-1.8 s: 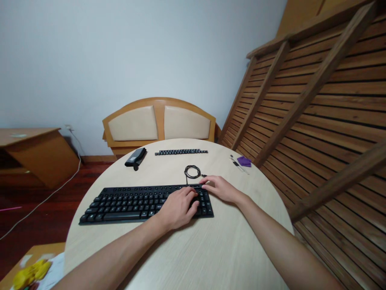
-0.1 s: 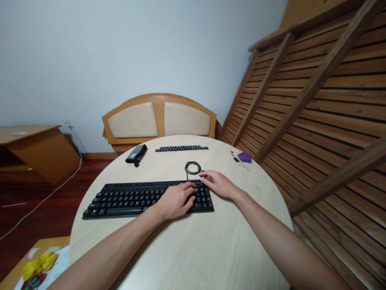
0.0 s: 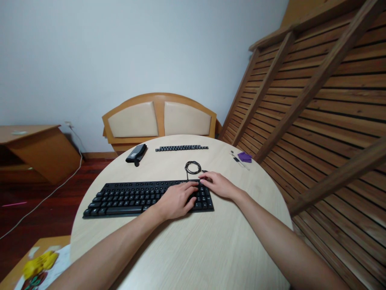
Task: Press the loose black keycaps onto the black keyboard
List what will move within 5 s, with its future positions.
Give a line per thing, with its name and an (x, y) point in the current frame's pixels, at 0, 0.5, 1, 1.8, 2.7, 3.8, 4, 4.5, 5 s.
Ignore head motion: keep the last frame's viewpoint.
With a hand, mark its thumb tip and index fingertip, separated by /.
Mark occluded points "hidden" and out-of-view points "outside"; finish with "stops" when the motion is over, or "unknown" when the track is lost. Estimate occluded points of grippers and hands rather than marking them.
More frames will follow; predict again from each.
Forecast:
black keycap: hidden hidden hidden hidden (210, 158) (194, 182) stops
left hand: (195, 199)/(200, 192) (198, 206)/(203, 189) (199, 210)/(203, 190) (201, 210)/(204, 190) (201, 209)/(203, 189) (192, 195)/(194, 190) stops
right hand: (201, 181)/(197, 179) (200, 182)/(197, 181) (200, 183)/(197, 181) (209, 156)/(209, 151) (211, 160)/(210, 158) (197, 184)/(196, 184) (197, 185)/(195, 184) (197, 185)/(193, 185) (196, 180)/(193, 178)

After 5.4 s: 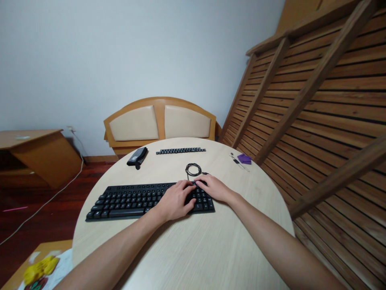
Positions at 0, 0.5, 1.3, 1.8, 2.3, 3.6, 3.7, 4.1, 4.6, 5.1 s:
black keyboard: (153, 201) (153, 201) (153, 200) (167, 199) (179, 195) stops
black keycap: hidden hidden hidden hidden hidden (209, 157) (209, 159) (215, 175) (214, 179) (214, 179)
left hand: (194, 200)/(197, 188) (196, 210)/(196, 187) (197, 212)/(196, 186) (196, 208)/(194, 186) stops
right hand: (196, 183)/(193, 182) (196, 183)/(192, 182) (196, 184)/(192, 181) (209, 182)/(204, 180) (215, 174)/(214, 176) (210, 159)/(209, 158) (210, 161)/(209, 160) (216, 175)/(213, 176) (216, 180)/(214, 180) (216, 181)/(214, 180)

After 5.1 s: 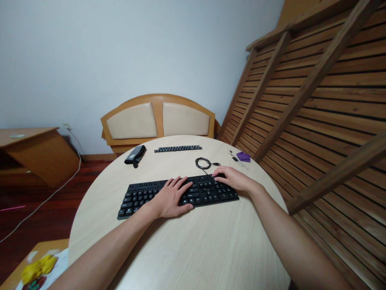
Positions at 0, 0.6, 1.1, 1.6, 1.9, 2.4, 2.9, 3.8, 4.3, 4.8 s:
black keycap: hidden hidden hidden hidden hidden hidden (201, 148) (203, 162) (201, 178) (199, 178)
left hand: (193, 207)/(193, 183) (193, 208)/(193, 183) (192, 208)/(193, 183) (193, 208)/(192, 183) (193, 207)/(192, 183) (193, 209)/(200, 189) (197, 210)/(203, 197) (195, 197)/(195, 194) (200, 181)/(200, 180) (199, 180)/(200, 179)
right hand: (214, 178)/(212, 178) (215, 178)/(212, 178) (214, 178)/(213, 179) (214, 179)/(213, 180) (214, 179)/(214, 180) (209, 169)/(210, 171) (202, 152)/(202, 147) (204, 163)/(202, 161) (201, 180)/(202, 178) (204, 175)/(200, 175)

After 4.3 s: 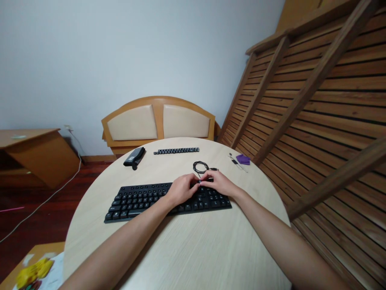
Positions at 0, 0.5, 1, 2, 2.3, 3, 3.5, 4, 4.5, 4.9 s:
black keycap: hidden hidden hidden hidden hidden hidden (196, 150) (199, 150) (200, 154) (199, 165)
right hand: (200, 183)/(200, 181) (203, 178)/(199, 177) (201, 179)/(198, 181) (199, 182)/(198, 185) (199, 185)/(198, 184) (198, 187)/(198, 185) (201, 166)/(202, 168) (201, 153)/(200, 148) (201, 156)/(201, 155) (201, 166)/(199, 167)

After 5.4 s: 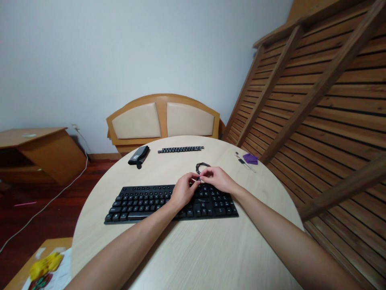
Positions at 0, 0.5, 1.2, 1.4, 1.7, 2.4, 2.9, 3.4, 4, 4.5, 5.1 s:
black keycap: (200, 178) (200, 179) (202, 185) (201, 185) (200, 186) (200, 187) (200, 188) hidden hidden hidden hidden
black keycap: hidden hidden hidden hidden hidden hidden hidden (200, 149) (200, 150) (201, 161) (196, 178)
left hand: (199, 181)/(201, 178) (200, 181)/(200, 180) (200, 188)/(200, 191) (201, 189)/(199, 188) (200, 190)/(199, 190) (199, 190)/(198, 189) (197, 190)/(199, 190) (197, 188)/(199, 189) (196, 188)/(199, 190) (197, 185)/(197, 182) (197, 183)/(196, 179)
right hand: (199, 178)/(199, 178) (204, 181)/(202, 181) (205, 184)/(203, 185) (205, 184)/(204, 185) (203, 186)/(201, 186) (201, 188)/(201, 187) (202, 186)/(201, 186) (204, 159)/(204, 154) (202, 153)/(201, 149) (202, 162)/(201, 159) (198, 183)/(195, 178)

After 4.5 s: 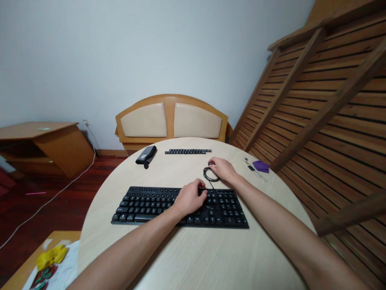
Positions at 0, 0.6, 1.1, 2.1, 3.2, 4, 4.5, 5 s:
black keycap: (209, 165) (204, 184) (205, 185) (204, 191) stops
left hand: (205, 191)/(205, 187) (205, 188)/(204, 184) (204, 187)/(208, 186) (202, 191)/(205, 191) (203, 194)/(206, 194) (203, 196)/(205, 194) (202, 196)/(203, 195) (201, 196)/(202, 197)
right hand: (210, 166)/(209, 164) (207, 189)/(203, 183) (208, 186)/(205, 185) (209, 203)/(205, 193) (209, 203)/(206, 195) (209, 203)/(205, 195) (208, 203)/(204, 199) (209, 203)/(206, 200)

